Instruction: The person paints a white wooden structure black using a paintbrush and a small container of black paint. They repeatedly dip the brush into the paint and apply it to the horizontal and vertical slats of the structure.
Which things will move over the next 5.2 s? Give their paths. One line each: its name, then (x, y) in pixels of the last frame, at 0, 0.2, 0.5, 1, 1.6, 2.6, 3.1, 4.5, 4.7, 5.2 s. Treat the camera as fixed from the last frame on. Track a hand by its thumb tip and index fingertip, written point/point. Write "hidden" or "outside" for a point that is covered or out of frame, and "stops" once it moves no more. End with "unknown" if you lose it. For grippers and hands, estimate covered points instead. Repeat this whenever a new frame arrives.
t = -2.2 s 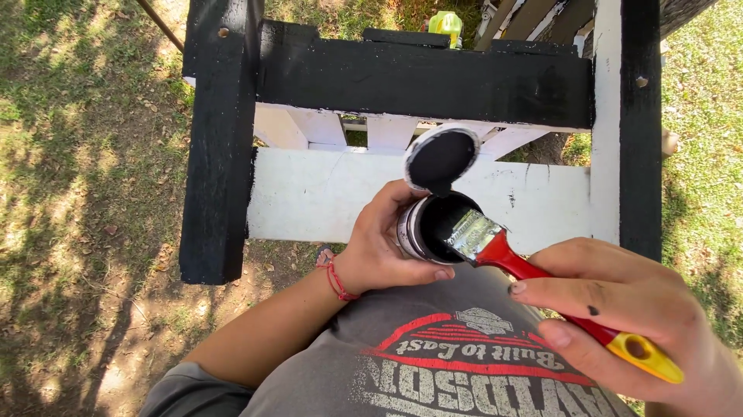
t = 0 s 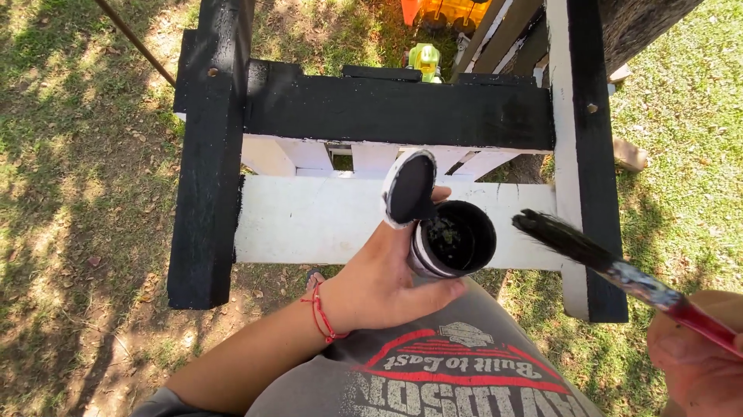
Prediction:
red and yellow paintbrush: (656, 294) (605, 304) (545, 304) (501, 299) (496, 307) (581, 304) outside outside outside outside
small black paint container with flip lid: (454, 240) (449, 239) (455, 236) (446, 242) (455, 246) (426, 231) (401, 227) (402, 220) (401, 218) (398, 214)
left hand: (457, 285)/(445, 196) (451, 275)/(440, 186) (459, 276)/(445, 191) (459, 279)/(435, 201) (460, 292)/(432, 194) (451, 263)/(410, 199) (423, 257)/(392, 203) (409, 256)/(382, 186) (406, 254)/(379, 185) (404, 246)/(375, 183)
right hand: (681, 336)/(683, 337) (654, 393)/(646, 363) (594, 384)/(568, 340) (511, 358)/(495, 320) (500, 368)/(496, 338) (599, 367)/(594, 367) outside outside outside outside

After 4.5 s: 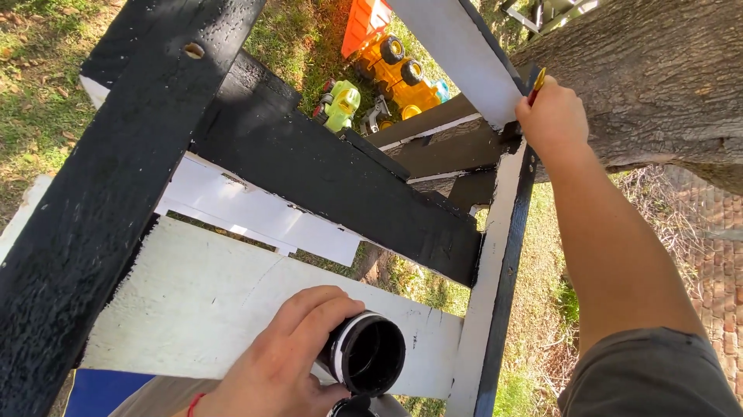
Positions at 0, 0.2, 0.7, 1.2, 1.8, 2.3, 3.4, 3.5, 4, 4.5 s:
red and yellow paintbrush: (534, 93) (553, 81) (521, 102) (477, 103) (481, 104) (492, 80) (528, 94) (543, 98) (546, 99) (513, 107)
small black paint container with flip lid: (365, 352) (364, 350) (366, 348) (364, 346) (362, 340) stops
left hand: (352, 393)/(359, 306) (350, 390)/(357, 305) (354, 383)/(356, 303) (359, 382)/(355, 300) (353, 369)/(349, 295) (352, 360)/(346, 291) stops
right hand: (530, 99)/(537, 107) (549, 93)/(552, 96) (509, 104)/(527, 115) (472, 117)/(500, 121) (475, 122)/(503, 125) (481, 95)/(511, 103) (523, 88)/(526, 109) (536, 96)/(541, 112) (545, 97)/(537, 107) (500, 116)/(515, 125)

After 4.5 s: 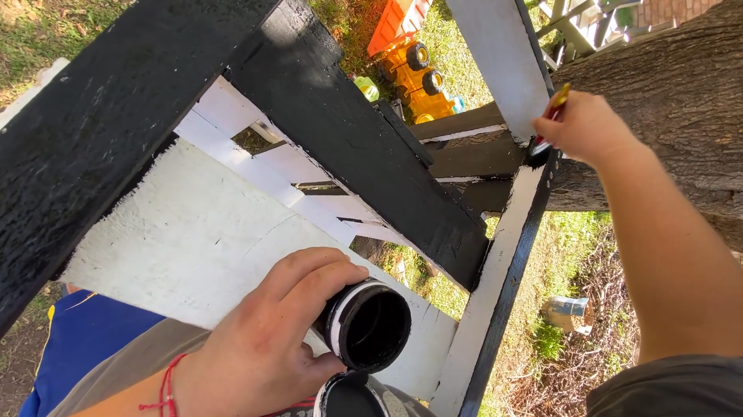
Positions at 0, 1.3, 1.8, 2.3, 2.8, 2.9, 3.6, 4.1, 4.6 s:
red and yellow paintbrush: (548, 123) (521, 123) (535, 132) (574, 139) (562, 149) (570, 150) (561, 151) (558, 146) (558, 161)
right hand: (533, 129)/(546, 141) (506, 135)/(525, 141) (519, 143)/(531, 150) (564, 138)/(562, 142) (561, 142)/(552, 156) (565, 141)/(555, 158) (552, 147)/(548, 158) (555, 146)/(552, 148) (548, 165)/(548, 171)

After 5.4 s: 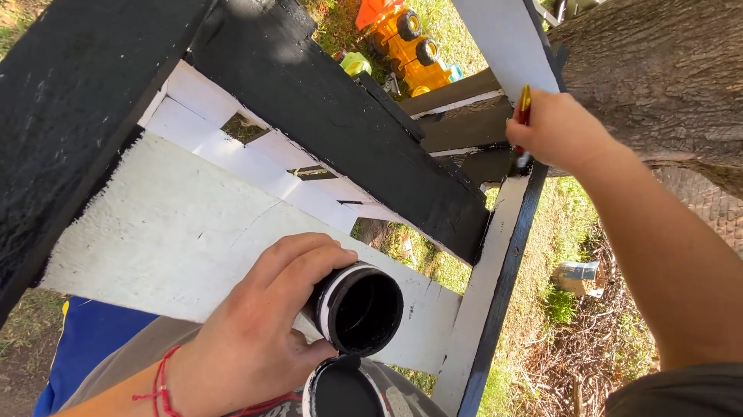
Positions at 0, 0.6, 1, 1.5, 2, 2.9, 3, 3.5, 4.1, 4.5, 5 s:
red and yellow paintbrush: (522, 125) (531, 119) (540, 116) (560, 132) (608, 125) (531, 141) (532, 148) (672, 152) outside (668, 213) (597, 61)
small black paint container with flip lid: (359, 308) (359, 309) (358, 308) (358, 309) (354, 312) (353, 314) (353, 315) (345, 317) (356, 336) (355, 340) (340, 325)
left hand: (347, 337)/(349, 255) (346, 339)/(349, 257) (344, 338)/(348, 256) (343, 338)/(348, 256) (347, 337)/(345, 259) (341, 345)/(343, 263) (339, 348)/(344, 263) (327, 348)/(339, 273) (362, 381)/(364, 300) (360, 387)/(364, 303) (344, 375)/(346, 282)
right hand: (516, 123)/(528, 133) (521, 115)/(527, 127) (527, 122)/(542, 135) (547, 125)/(550, 145) (597, 118)/(600, 121) (515, 136)/(534, 151) (516, 138)/(531, 159) (667, 137)/(658, 154) outside (668, 209)/(675, 205) (586, 74)/(595, 79)

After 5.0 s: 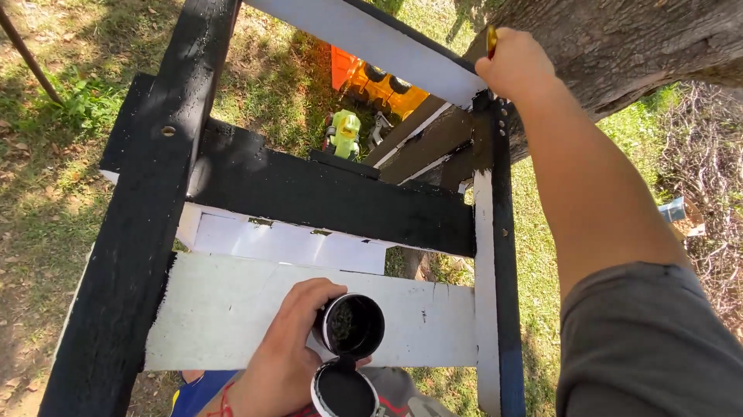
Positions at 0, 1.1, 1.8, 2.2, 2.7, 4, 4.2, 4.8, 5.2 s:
red and yellow paintbrush: (491, 51) (507, 46) (623, 284) (576, 314) (503, 362) (451, 365) (445, 364) (509, 305) (599, 242)
small black paint container with flip lid: (351, 326) (349, 322) (363, 327) (373, 339) (372, 333) stops
left hand: (366, 362)/(344, 293) (364, 358)/(345, 286) (381, 358)/(354, 297) (381, 379)/(362, 309) (387, 362)/(371, 311) (384, 360)/(369, 305) stops
right hand: (489, 63)/(497, 64) (503, 52)/(515, 58) (674, 288)/(659, 262) unknown

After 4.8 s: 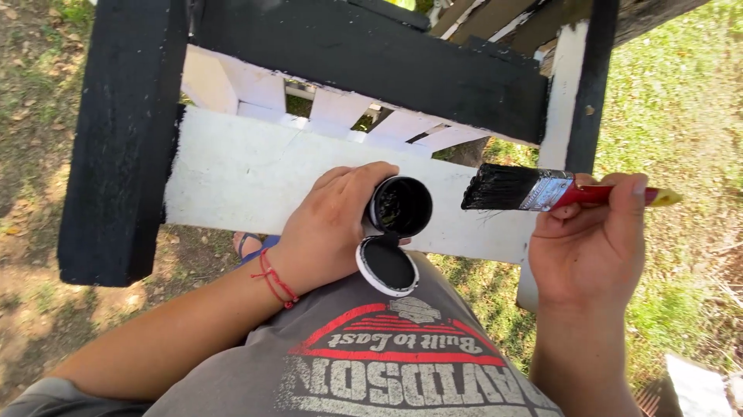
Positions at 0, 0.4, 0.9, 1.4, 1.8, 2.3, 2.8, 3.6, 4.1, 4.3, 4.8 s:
red and yellow paintbrush: (575, 192) (742, 106) (547, 12) outside (557, 69) (607, 99) outside (511, 97) (602, 98) (610, 93) (559, 159)
small black paint container with flip lid: (398, 207) (400, 207) (392, 211) (394, 213) (395, 214) (393, 218) (389, 221) (392, 220) stops
left hand: (411, 241)/(394, 176) (408, 239)/(398, 176) (382, 226)/(385, 185) (370, 231)/(383, 182) (371, 232)/(384, 184) (372, 239)/(381, 190) (371, 245)/(373, 194) (376, 240)/(378, 190) (381, 251)/(387, 193) (379, 254)/(385, 194) (376, 245)/(383, 191)
right hand: (636, 181)/(609, 189) outside (536, 25)/(555, 16) outside (540, 83)/(556, 77) (593, 97)/(606, 97) (488, 12)/outside (497, 119)/(534, 111) (586, 118)/(574, 111) (606, 111)/(595, 96) (555, 172)/(546, 173)

